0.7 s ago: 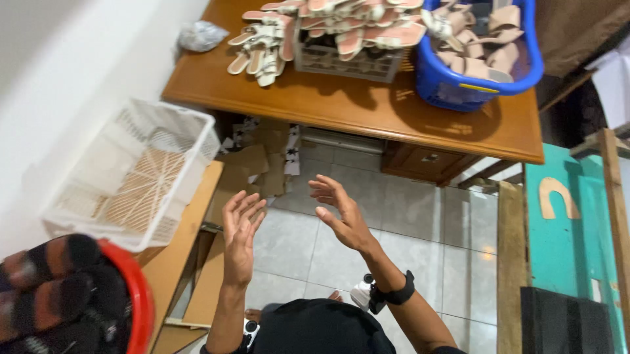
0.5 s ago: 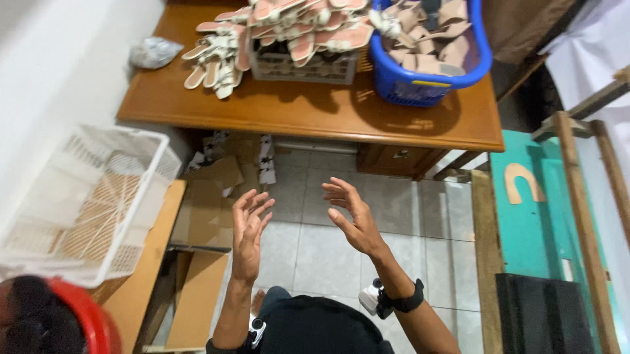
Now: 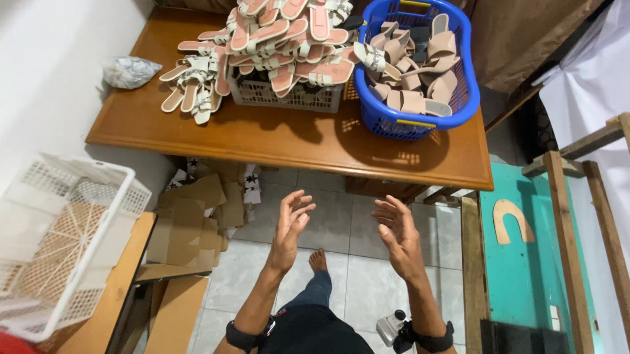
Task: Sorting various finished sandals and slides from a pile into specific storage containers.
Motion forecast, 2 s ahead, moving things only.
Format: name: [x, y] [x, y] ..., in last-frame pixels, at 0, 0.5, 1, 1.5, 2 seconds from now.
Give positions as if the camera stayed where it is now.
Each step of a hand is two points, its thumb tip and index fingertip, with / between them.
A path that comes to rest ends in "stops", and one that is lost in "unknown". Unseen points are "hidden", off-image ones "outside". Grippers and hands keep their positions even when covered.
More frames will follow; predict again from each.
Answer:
black sandal: hidden [341, 15] [341, 15] [341, 15] [336, 33]
left hand: [303, 218]/[302, 192] [316, 129]/[311, 116] [327, 86]/[320, 79] [341, 74]/[325, 64] [338, 79]/[331, 60]
right hand: [380, 227]/[388, 197] [382, 143]/[389, 122] [400, 67]/[402, 48] [363, 26]/[362, 13] [345, 35]/[346, 36]

